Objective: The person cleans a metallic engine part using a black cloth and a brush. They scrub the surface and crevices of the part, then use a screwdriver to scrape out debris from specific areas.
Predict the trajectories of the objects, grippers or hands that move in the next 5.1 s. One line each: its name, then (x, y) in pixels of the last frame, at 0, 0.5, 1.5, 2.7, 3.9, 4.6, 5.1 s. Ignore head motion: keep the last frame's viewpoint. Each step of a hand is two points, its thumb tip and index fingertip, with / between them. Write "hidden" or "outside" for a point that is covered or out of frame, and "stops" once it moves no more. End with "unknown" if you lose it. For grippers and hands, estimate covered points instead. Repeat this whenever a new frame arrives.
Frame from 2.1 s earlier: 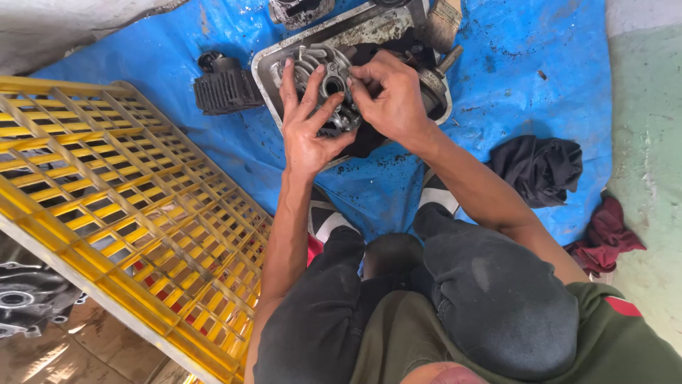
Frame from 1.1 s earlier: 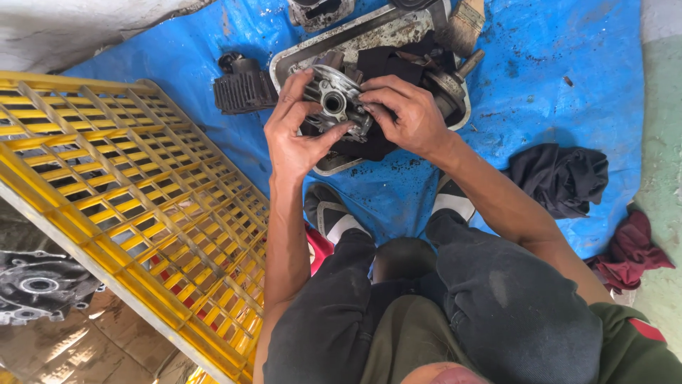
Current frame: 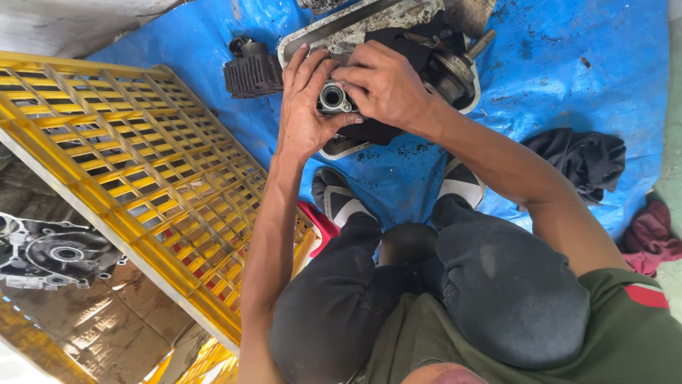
left hand: (360, 124)/(334, 63) (362, 123)/(337, 63) (361, 126)/(339, 65) (356, 131)/(339, 67) (349, 134)/(342, 72) (349, 136)/(339, 73) (352, 113)/(317, 62)
right hand: (343, 87)/(336, 77) (351, 89)/(343, 77) (351, 88)/(344, 77) (395, 111)/(363, 104) (388, 103)/(359, 105) (387, 110)/(362, 113) (385, 79)/(382, 64)

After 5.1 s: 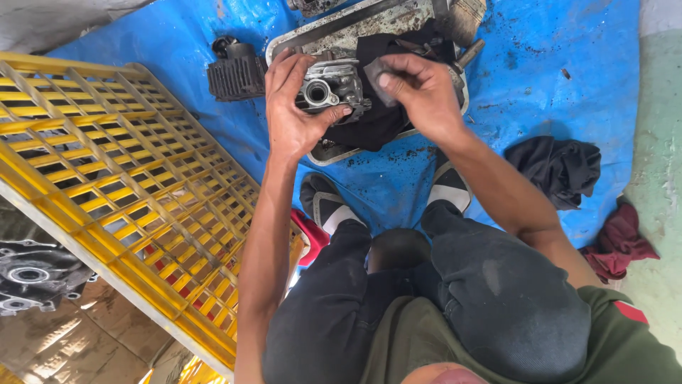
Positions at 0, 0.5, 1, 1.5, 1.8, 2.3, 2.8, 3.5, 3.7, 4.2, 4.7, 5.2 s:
folded dark grey sandpaper piece: (379, 80) (374, 86) (372, 83) (363, 77) (364, 82) (368, 79) (365, 75) (365, 77) (369, 83) (367, 87) (375, 48) (367, 82)
left hand: (349, 115)/(313, 62) (362, 110)/(326, 70) (360, 108)/(320, 72) (355, 107)/(326, 70) (352, 106)/(332, 79) (356, 108)/(337, 85) (355, 108)/(335, 88) (354, 110)/(334, 91) (354, 109)/(334, 89) (351, 108)/(330, 89) stops
right hand: (383, 81)/(379, 65) (375, 84)/(375, 74) (370, 82)/(371, 70) (361, 78)/(361, 67) (360, 80)/(360, 69) (365, 78)/(365, 65) (363, 74)/(364, 63) (363, 73)/(361, 62) (366, 82)/(365, 67) (364, 86)/(364, 71) (373, 39)/(374, 25) (359, 79)/(359, 67)

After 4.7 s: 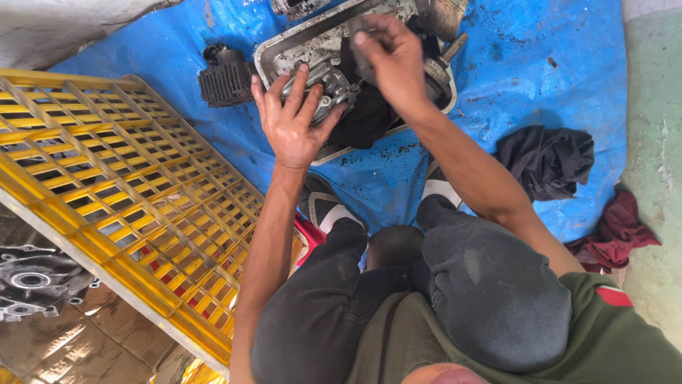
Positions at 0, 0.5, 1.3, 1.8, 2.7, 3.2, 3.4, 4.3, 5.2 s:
folded dark grey sandpaper piece: (361, 47) (354, 80) (353, 88) (347, 83) (349, 83) (350, 87) (342, 87) (344, 86) (355, 83)
right hand: (359, 38)/(359, 24) (346, 77)/(345, 65) (347, 88)/(340, 76) (344, 83)/(339, 72) (344, 80)/(342, 68) (345, 89)/(343, 75) (342, 89)/(337, 74) (332, 87)/(332, 75) (349, 82)/(351, 71)

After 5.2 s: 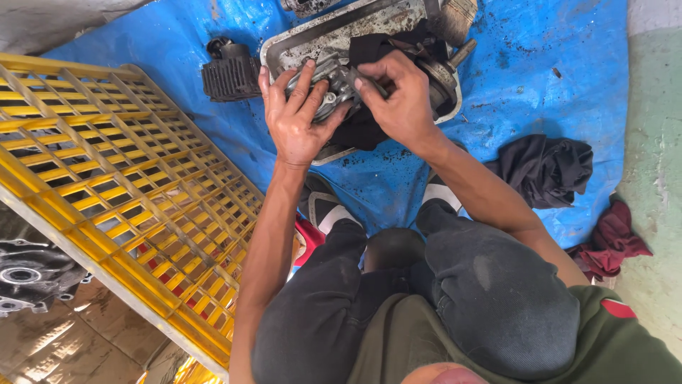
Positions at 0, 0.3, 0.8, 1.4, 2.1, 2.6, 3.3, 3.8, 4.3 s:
silver metal engine cylinder head: (322, 86) (333, 91) (339, 88) (342, 90) (343, 90) (341, 88) (338, 88) stops
folded dark grey sandpaper piece: (365, 82) (364, 63) (386, 78) (391, 83) (389, 84) (387, 84) (382, 78) (378, 77) (375, 71)
left hand: (345, 106)/(324, 84) (354, 110)/(335, 90) (360, 106)/(341, 90) (365, 107)/(345, 91) (364, 110)/(347, 92) (363, 106)/(344, 89) (359, 107)/(341, 89) (356, 104)/(335, 87) (355, 105)/(334, 87)
right hand: (360, 81)/(362, 71) (359, 60)/(364, 54) (390, 67)/(383, 58) (382, 85)/(382, 69) (380, 81)/(379, 81) (378, 81)/(377, 75) (372, 76)/(371, 72) (368, 75)/(369, 69) (365, 69)/(366, 65)

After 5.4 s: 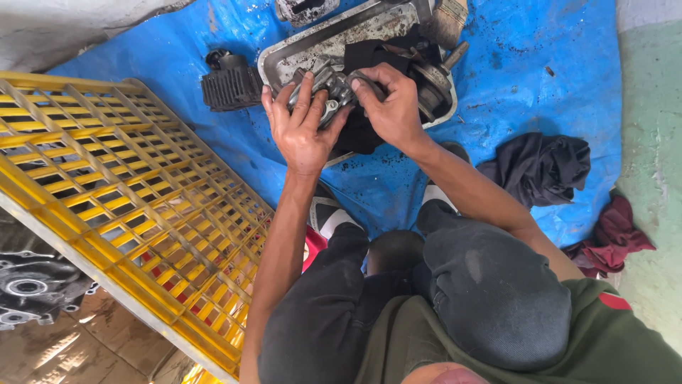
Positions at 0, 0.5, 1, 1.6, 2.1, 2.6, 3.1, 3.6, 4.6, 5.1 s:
left hand: (346, 110)/(323, 92) (345, 109)/(321, 93) (344, 109)/(321, 92) (344, 109)/(322, 94) (346, 110)/(324, 95) (345, 110)/(323, 95) (345, 111)/(323, 95) (345, 111)/(323, 94) (345, 111)/(324, 94) (334, 117)/(314, 92)
right hand: (355, 81)/(352, 80) (362, 80)/(358, 75) (347, 72)/(348, 68) (352, 80)/(354, 73) (351, 76)/(349, 71) (348, 71)/(346, 67) (350, 76)/(348, 69) (350, 82)/(348, 72) (351, 86)/(348, 74) (373, 84)/(368, 60)

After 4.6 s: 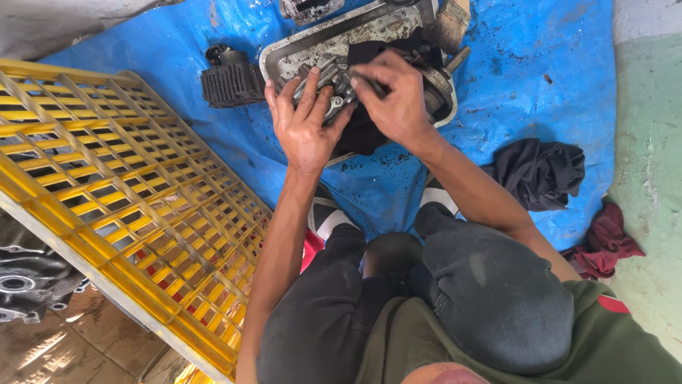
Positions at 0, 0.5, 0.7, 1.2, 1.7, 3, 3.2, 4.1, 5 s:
folded dark grey sandpaper piece: (368, 83) (377, 76) (368, 94) (368, 100) (371, 100) (369, 99) (364, 98) (370, 97) (377, 97)
left hand: (349, 107)/(328, 89) (337, 113)/(319, 87) (338, 120)/(323, 85) (312, 78)/(310, 61) (326, 77)/(325, 60) (313, 75)/(315, 60) stops
right hand: (356, 82)/(354, 69) (378, 80)/(374, 56) (365, 100)/(362, 81) (363, 111)/(359, 95) (364, 104)/(362, 92) (361, 110)/(360, 97) (354, 101)/(351, 87) (361, 106)/(359, 94) (375, 107)/(372, 82)

